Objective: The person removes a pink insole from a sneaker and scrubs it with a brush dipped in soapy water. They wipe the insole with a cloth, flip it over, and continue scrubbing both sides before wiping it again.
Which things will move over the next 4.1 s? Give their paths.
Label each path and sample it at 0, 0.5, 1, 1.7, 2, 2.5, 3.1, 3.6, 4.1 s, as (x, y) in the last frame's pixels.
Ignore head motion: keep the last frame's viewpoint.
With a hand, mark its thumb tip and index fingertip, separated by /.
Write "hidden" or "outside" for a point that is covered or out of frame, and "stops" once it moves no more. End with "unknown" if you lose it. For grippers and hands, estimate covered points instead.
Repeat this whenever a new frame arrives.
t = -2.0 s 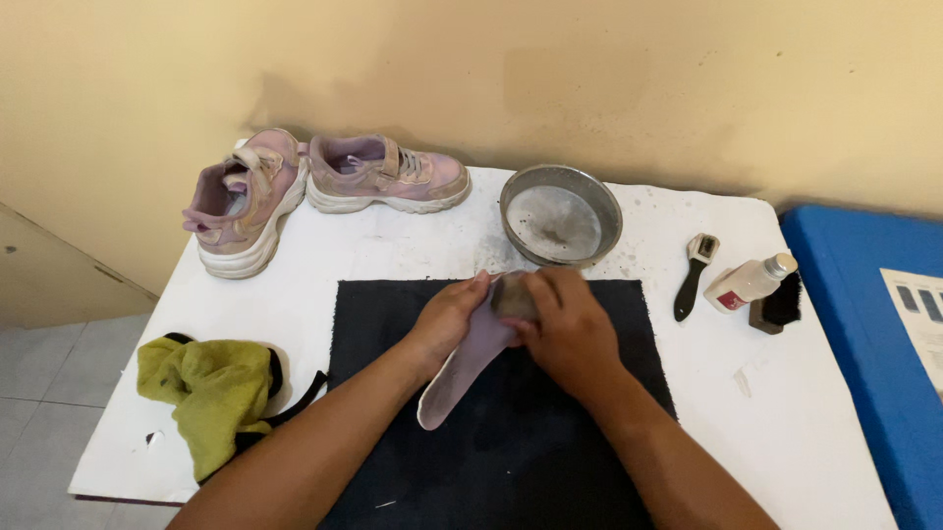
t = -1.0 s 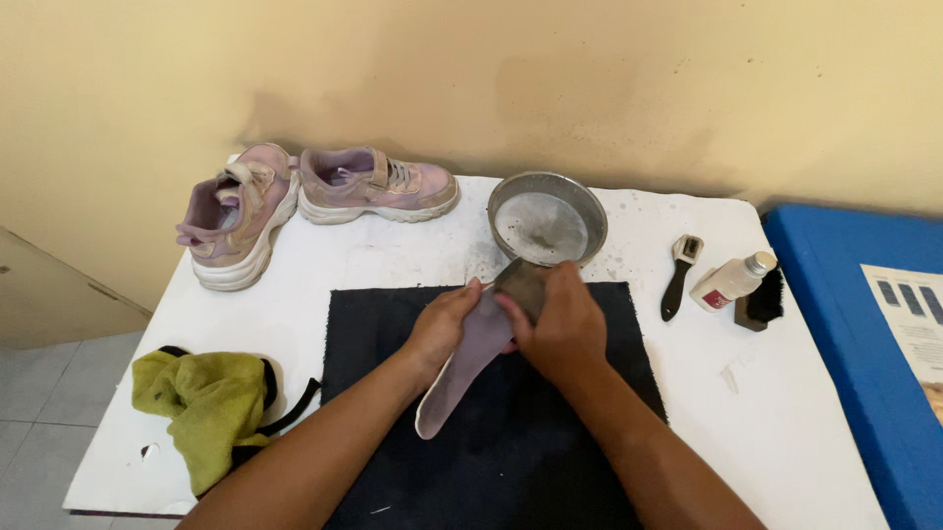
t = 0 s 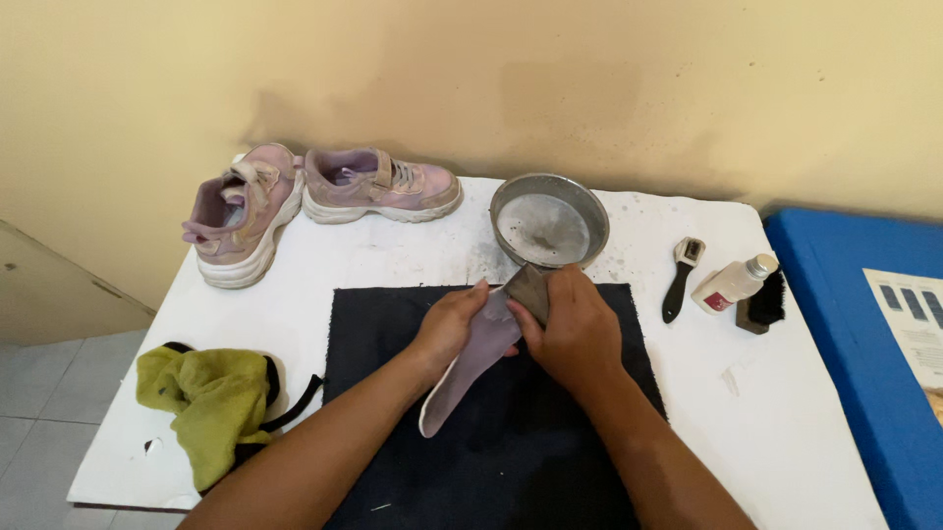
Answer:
wooden scrub brush: (530, 291) (535, 300) (532, 305) (510, 305) (510, 313) (571, 285) (511, 311) (526, 313) (526, 315)
left hand: (479, 279)/(486, 289) (485, 284)/(488, 292) (480, 281)/(485, 286) (500, 290)/(505, 296) (492, 287)/(498, 296) (488, 286)/(493, 291) (490, 288)/(495, 294) (494, 291)/(500, 297) (498, 289)/(504, 296)
right hand: (511, 302)/(546, 281) (521, 310)/(550, 289) (517, 322)/(543, 299) (495, 320)/(522, 293) (495, 334)/(519, 307) (548, 297)/(582, 270) (503, 332)/(509, 295) (518, 336)/(513, 296) (524, 340)/(518, 301)

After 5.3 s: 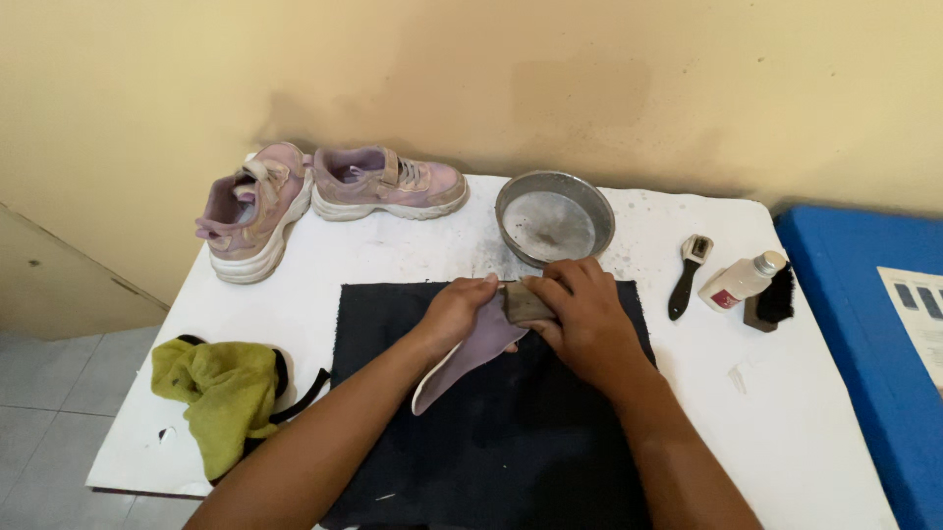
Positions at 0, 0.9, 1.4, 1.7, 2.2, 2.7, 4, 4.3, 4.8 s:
wooden scrub brush: (529, 302) (497, 331) (551, 281) (503, 328) (538, 293) (542, 293) (523, 302) (565, 286) (600, 303)
left hand: (511, 283)/(522, 298) (493, 283)/(504, 297) (513, 291)/(526, 314) (497, 285)/(509, 306) (500, 282)/(513, 309) (490, 285)/(504, 312) (478, 285)/(498, 297) (470, 283)/(486, 301) (468, 278)/(483, 293)
right hand: (529, 322)/(525, 282) (501, 344)/(491, 315) (543, 297)/(548, 264) (497, 346)/(498, 308) (535, 306)/(536, 268) (535, 308)/(537, 268) (507, 319)/(517, 284) (538, 311)/(574, 262) (607, 265)/(583, 248)

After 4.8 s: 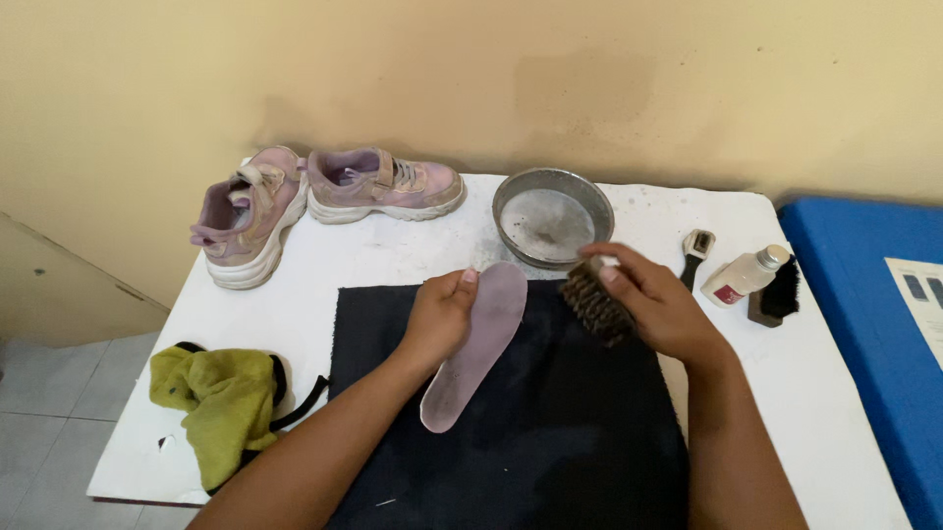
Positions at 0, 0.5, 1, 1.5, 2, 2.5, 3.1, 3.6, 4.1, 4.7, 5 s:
pink insole: (477, 346) (493, 332) (500, 334) (506, 355) (513, 337) (515, 356) (529, 320) (517, 358) (541, 301) (488, 286) (477, 303)
wooden scrub brush: (597, 302) (617, 330) (639, 360) (639, 360) (639, 360) (639, 360) (639, 360) (639, 360) (639, 360) (594, 350) (591, 323)
green cloth with black trim: (221, 402) (221, 402) (225, 407) (500, 332) (479, 264) (499, 296) (215, 399) (205, 401) stops
left hand: (467, 275)/(483, 290) (467, 255)/(487, 255) (285, 388)/(186, 325) (497, 387)/(531, 321) (469, 234)/(487, 190) (509, 281)/(519, 238) (251, 345)/(232, 341) (482, 327)/(478, 310) (505, 352)/(508, 310) (459, 276)/(506, 262) (450, 270)/(509, 279)
right hand: (607, 261)/(582, 243) (528, 312)/(524, 286) (509, 317)/(488, 309) (516, 314)/(494, 288) (527, 341)/(508, 305) (515, 349)/(499, 295) (531, 304)/(528, 260) (512, 357)/(502, 279) (559, 283)/(568, 238) (593, 375)/(593, 331) (601, 344)/(611, 305)

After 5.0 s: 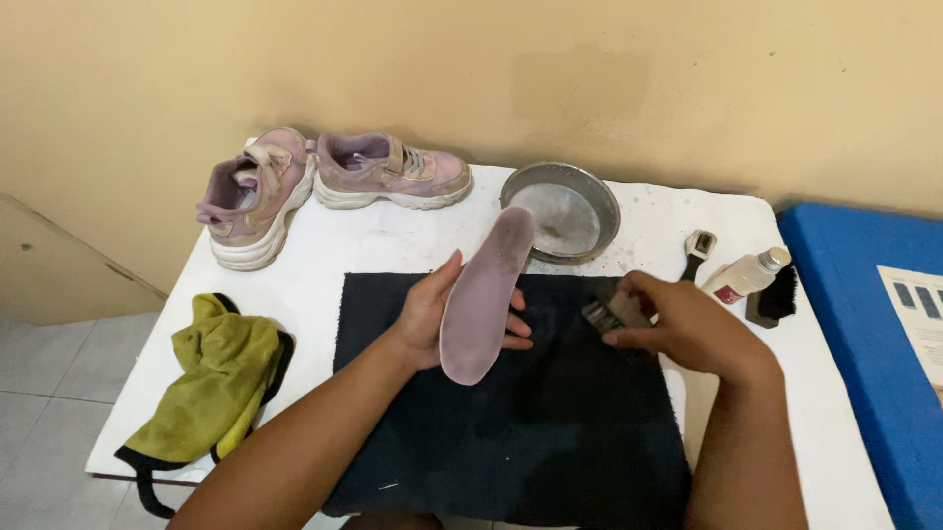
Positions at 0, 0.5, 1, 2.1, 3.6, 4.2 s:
pink insole: (486, 296) (488, 317) (489, 317) (493, 319) (490, 340) (486, 325)
wooden scrub brush: (616, 317) (541, 201) (555, 194) (610, 185) (526, 257) (486, 335)
left hand: (461, 263)/(519, 274) (476, 280)/(512, 270) (480, 280)/(519, 267) (483, 284)/(523, 269) (481, 274)/(529, 267) (465, 267)/(511, 247)
right hand: (608, 341)/(618, 304) (558, 224)/(558, 186) (567, 204)/(581, 187) (617, 196)/(635, 179) (500, 312)/(534, 242) (481, 401)/(470, 315)

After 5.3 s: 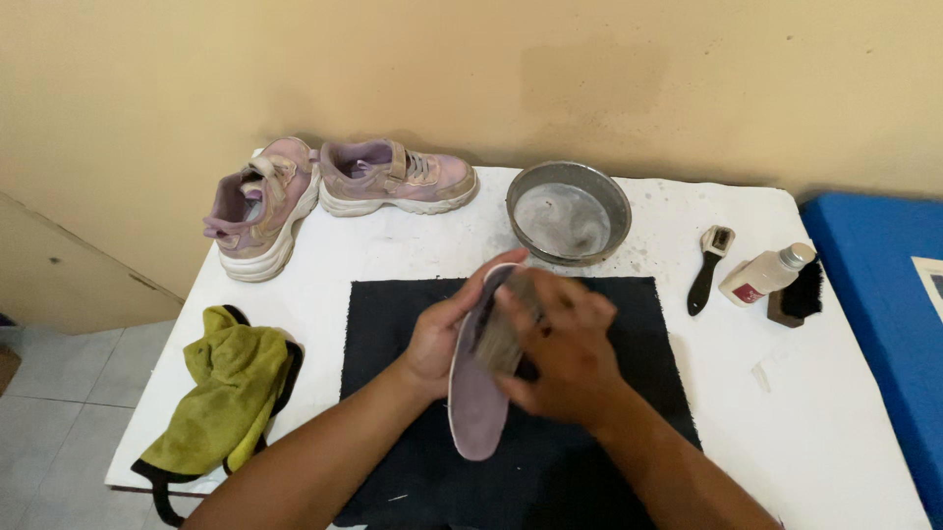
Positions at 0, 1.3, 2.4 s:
wooden scrub brush: (504, 328) (520, 282) (513, 284)
right hand: (494, 365)/(495, 293) (504, 314)/(525, 240) (501, 319)/(523, 240)

